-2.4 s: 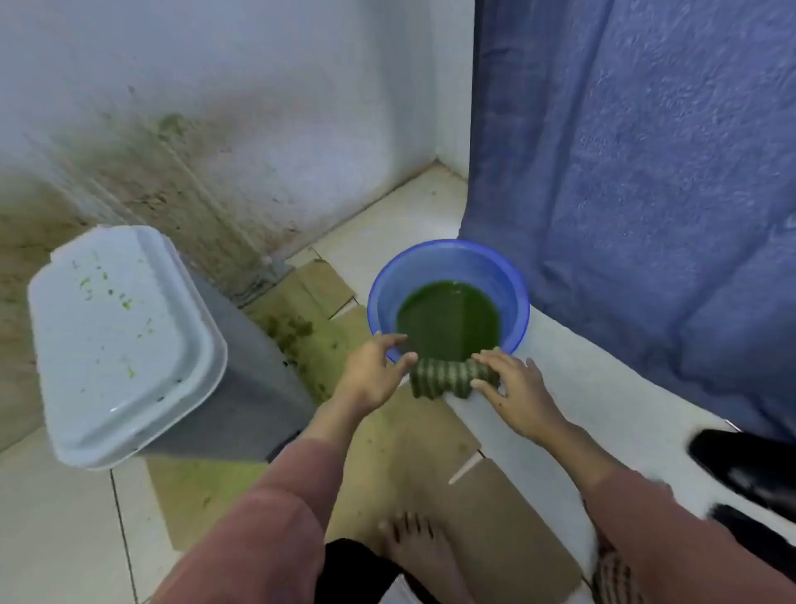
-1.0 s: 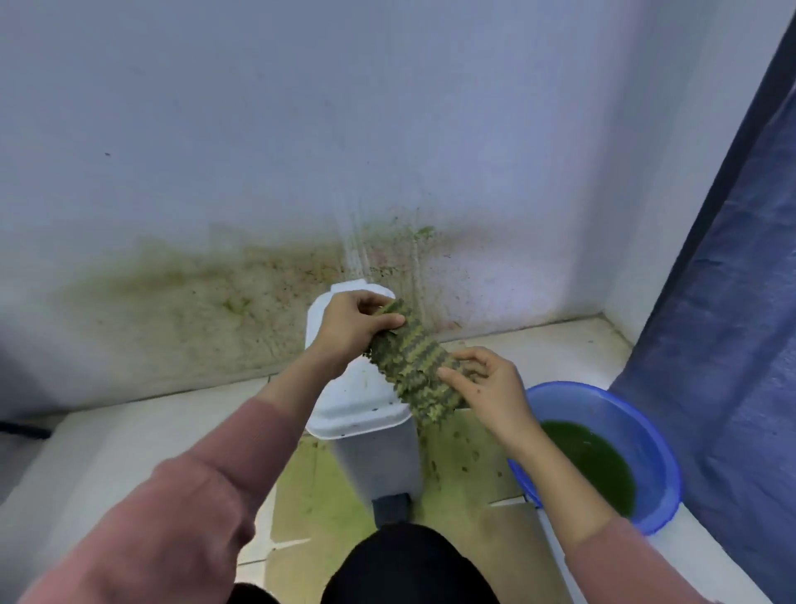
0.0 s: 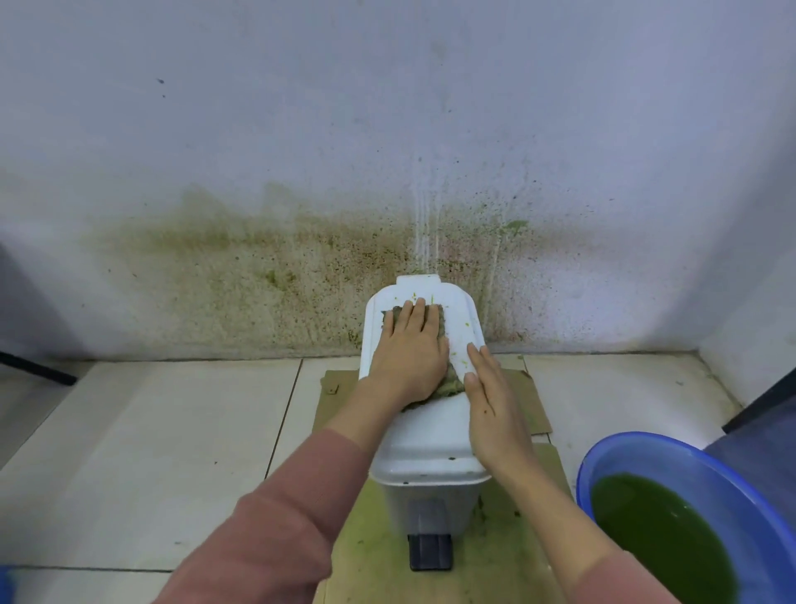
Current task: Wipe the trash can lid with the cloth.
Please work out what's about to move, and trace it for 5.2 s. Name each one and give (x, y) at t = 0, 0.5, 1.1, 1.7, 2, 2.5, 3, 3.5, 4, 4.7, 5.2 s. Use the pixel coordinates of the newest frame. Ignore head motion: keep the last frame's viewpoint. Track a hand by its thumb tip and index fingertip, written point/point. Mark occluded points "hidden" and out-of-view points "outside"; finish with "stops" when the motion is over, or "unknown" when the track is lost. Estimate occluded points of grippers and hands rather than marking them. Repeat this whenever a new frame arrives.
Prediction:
green striped cloth: (419, 357) (407, 332) (408, 326) (411, 319) (449, 370) (445, 323) (467, 380) (468, 363) (399, 318) (366, 355) (354, 343)
grey pedal trash can with white lid: (425, 417) (424, 414) (422, 412) (426, 409) (423, 411) (424, 409) (418, 408) (417, 406) (379, 405) (362, 407) (360, 407)
left hand: (444, 334)/(430, 301) (418, 302)/(401, 281) (417, 292)/(405, 275) (420, 289)/(412, 266) (472, 371)/(480, 334) (464, 308)/(463, 282) (399, 346)/(398, 322) (423, 357)/(414, 327) (371, 333)/(353, 317) (338, 338)/(322, 315) (326, 333)/(327, 313)
right hand: (468, 372)/(467, 343) (471, 373)/(472, 341) (475, 373)/(481, 345) (479, 372)/(484, 345) (484, 374)/(488, 351) (503, 371)/(504, 349) (438, 372)/(455, 340) (471, 341)/(465, 317) (402, 300)/(400, 283) (364, 340)/(364, 313) (355, 320)/(357, 297)

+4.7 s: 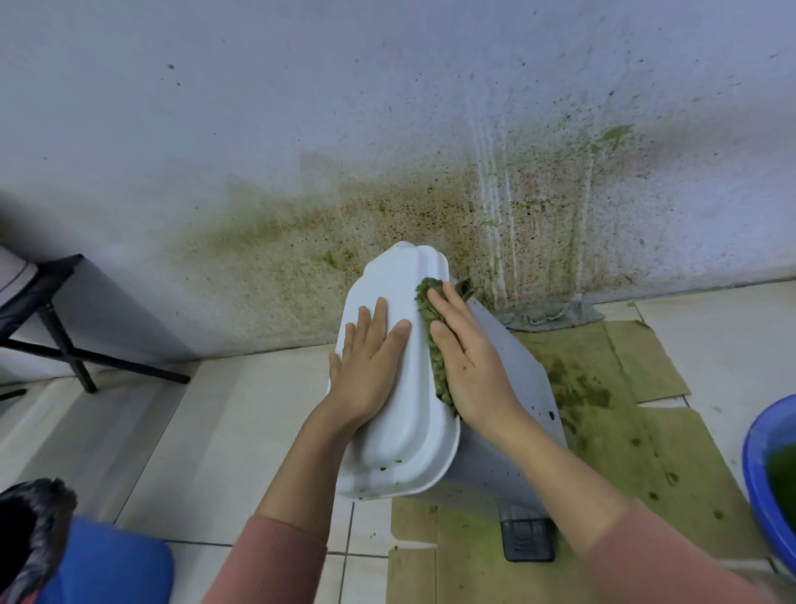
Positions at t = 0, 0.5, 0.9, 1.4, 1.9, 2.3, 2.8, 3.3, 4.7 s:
green striped cloth: (439, 336) (424, 322) (428, 385) (481, 405) (491, 358) (440, 373) (504, 411) (446, 410) (584, 410)
grey pedal trash can with white lid: (445, 392) (444, 392) (449, 396) (448, 396) (445, 401) (451, 401) (446, 404) (446, 405) (467, 398)
left hand: (403, 320)/(382, 295) (388, 316)/(386, 292) (401, 325)/(393, 294) (402, 334)/(386, 293) (391, 334)/(380, 297) (387, 337)/(375, 300) (376, 338)/(364, 304) (377, 335)/(366, 302) (418, 319)/(403, 283)
right hand: (434, 319)/(429, 285) (420, 296)/(419, 266) (416, 372)/(414, 333) (466, 402)/(471, 367) (481, 334)/(487, 318) (430, 389)/(427, 354) (490, 415)/(490, 389) (434, 442)/(430, 403) (570, 378)/(583, 366)

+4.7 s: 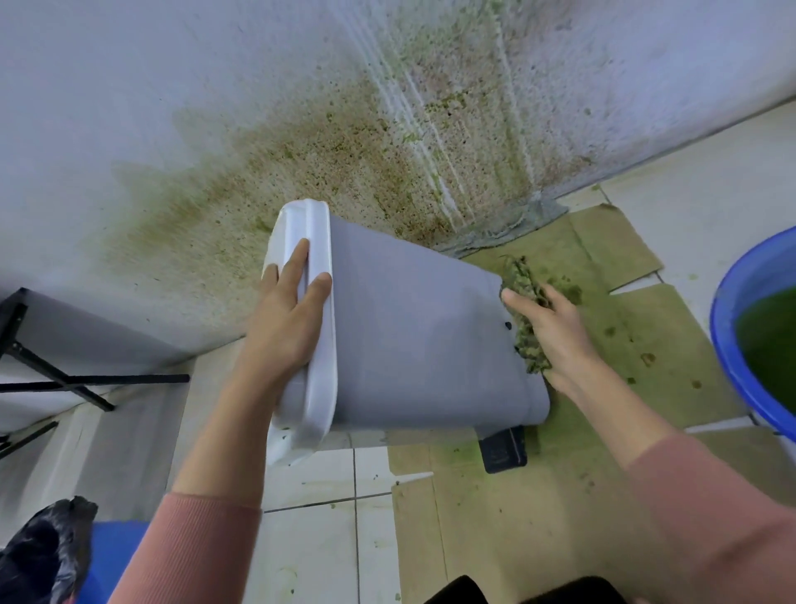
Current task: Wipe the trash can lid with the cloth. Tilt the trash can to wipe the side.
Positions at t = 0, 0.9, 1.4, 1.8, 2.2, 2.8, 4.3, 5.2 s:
green striped cloth: (525, 318) (549, 191) (410, 271) (387, 207) (365, 298) (500, 252) (513, 288) (540, 234)
grey pedal trash can with white lid: (398, 336) (445, 317) (413, 336) (421, 323) (433, 317) (536, 273) (549, 281) (550, 284)
left hand: (321, 269)/(301, 234) (421, 247)/(425, 206) (295, 245)/(300, 203) (398, 191)/(377, 163) (370, 283)/(343, 262) (501, 264)/(502, 222) (527, 293)/(510, 273) (552, 237)/(530, 204)
right hand: (507, 289)/(525, 272) (543, 178)/(537, 180) (409, 169)/(423, 131) (437, 232)/(435, 196) (427, 253)/(432, 207) (545, 179)/(553, 142) (600, 180)/(603, 120) (613, 174)/(607, 124)

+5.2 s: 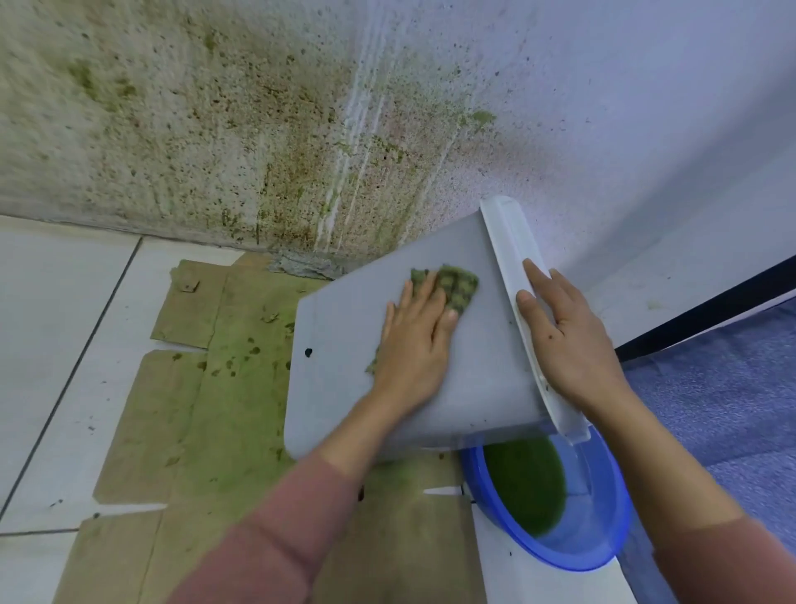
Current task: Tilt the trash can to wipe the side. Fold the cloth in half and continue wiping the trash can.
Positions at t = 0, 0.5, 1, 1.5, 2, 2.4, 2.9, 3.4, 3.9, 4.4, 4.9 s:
green striped cloth: (438, 299) (351, 377) (352, 355) (464, 347) (471, 350) (383, 391) (419, 263) (302, 352) (177, 331) (226, 345) (316, 210)
grey pedal trash can with white lid: (435, 342) (432, 341) (433, 343) (428, 342) (430, 344) (432, 342) (423, 342) (423, 330) (338, 327) (344, 321) (347, 326)
left hand: (448, 307)/(438, 272) (365, 392)/(351, 363) (369, 356)/(357, 336) (489, 354)/(494, 339) (506, 356)/(506, 345) (391, 415)/(395, 387) (441, 264)/(434, 243) (301, 345)/(314, 355) (168, 274)/(181, 264) (250, 356)/(254, 347) (345, 229)/(352, 219)
right hand: (525, 289)/(526, 254) (519, 287)/(519, 251) (530, 283)/(524, 251) (528, 280)/(518, 250) (535, 283)/(525, 252) (534, 284)/(525, 254) (502, 270)/(491, 238) (469, 262)/(461, 213) (326, 293)/(327, 241) (390, 297)/(417, 257) (421, 302)/(419, 261)

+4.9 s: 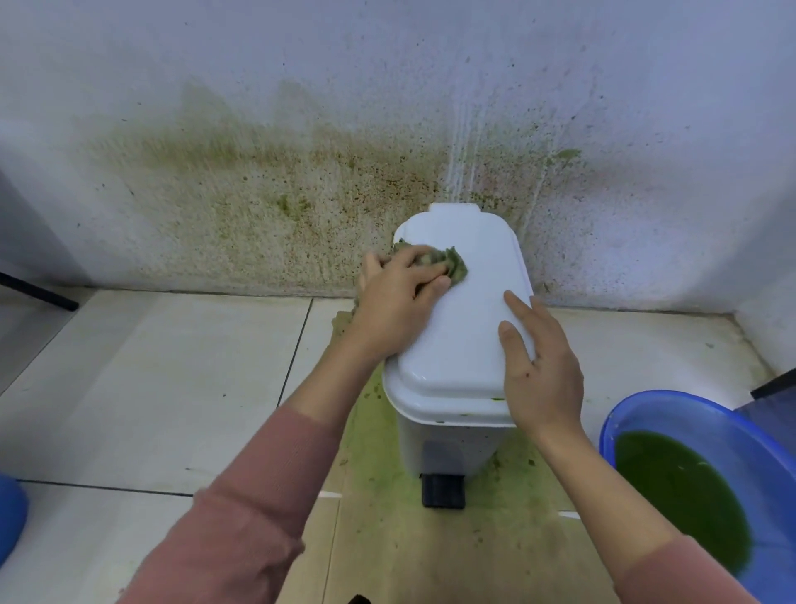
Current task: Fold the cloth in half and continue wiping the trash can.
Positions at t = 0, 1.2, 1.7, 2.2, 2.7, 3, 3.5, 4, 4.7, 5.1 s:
green striped cloth: (425, 266) (521, 338) (467, 354) (487, 342) (481, 272) (487, 218) (484, 236) (482, 234) (469, 270) (482, 285)
left hand: (447, 275)/(452, 267) (547, 356)/(556, 313) (428, 339)/(419, 337) (443, 300)/(441, 300) (426, 222)/(440, 197) (453, 159)/(461, 134) (449, 188)/(454, 164) (433, 180)/(437, 154) (418, 237)/(430, 215) (451, 246)/(478, 236)
right hand: (509, 322)/(507, 291) (592, 305)/(541, 288) (520, 295)/(501, 306) (494, 312)/(475, 300) (529, 225)/(554, 245) (526, 191)/(543, 193) (540, 213)/(523, 219) (552, 224)/(531, 187) (525, 257)/(517, 236) (561, 299)/(550, 250)

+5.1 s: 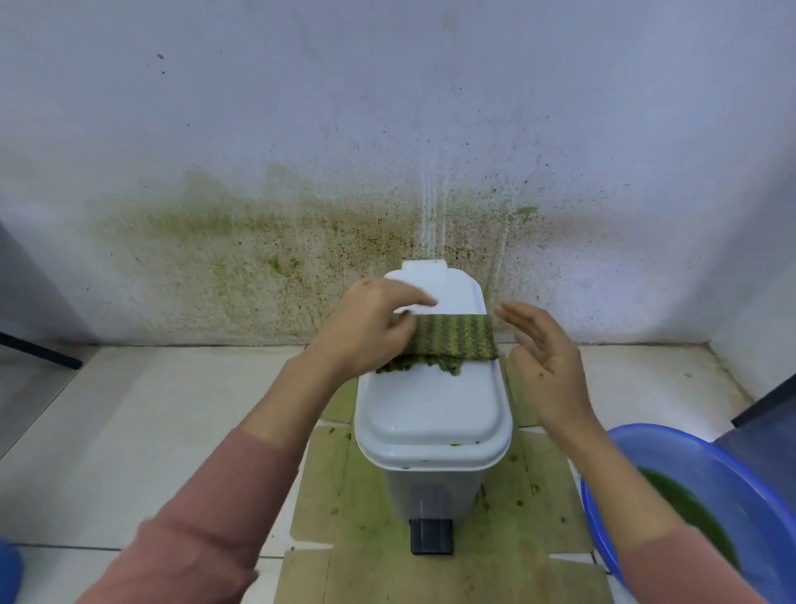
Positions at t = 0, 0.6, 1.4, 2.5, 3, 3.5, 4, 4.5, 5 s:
green striped cloth: (442, 340) (436, 424) (409, 313) (416, 414) (439, 411) (453, 416) (414, 445) (392, 451) (388, 485)
grey pedal trash can with white lid: (433, 399) (432, 400) (430, 361) (430, 355) (421, 352) (424, 350) (419, 352) (429, 352) (431, 350)
left hand: (412, 307)/(436, 297) (427, 426)/(424, 380) (429, 324)/(410, 283) (405, 419)/(426, 402) (428, 416)/(449, 400) (442, 418)/(469, 404) (404, 445)/(423, 433) (394, 464)/(398, 436) (392, 493)/(396, 471)
right hand: (512, 349)/(498, 306) (486, 426)/(496, 377) (450, 362)/(470, 333) (458, 369)/(472, 335) (481, 354)/(463, 337) (471, 362)/(469, 338) (442, 422)/(463, 384) (441, 418)/(457, 389) (444, 414)/(458, 389)

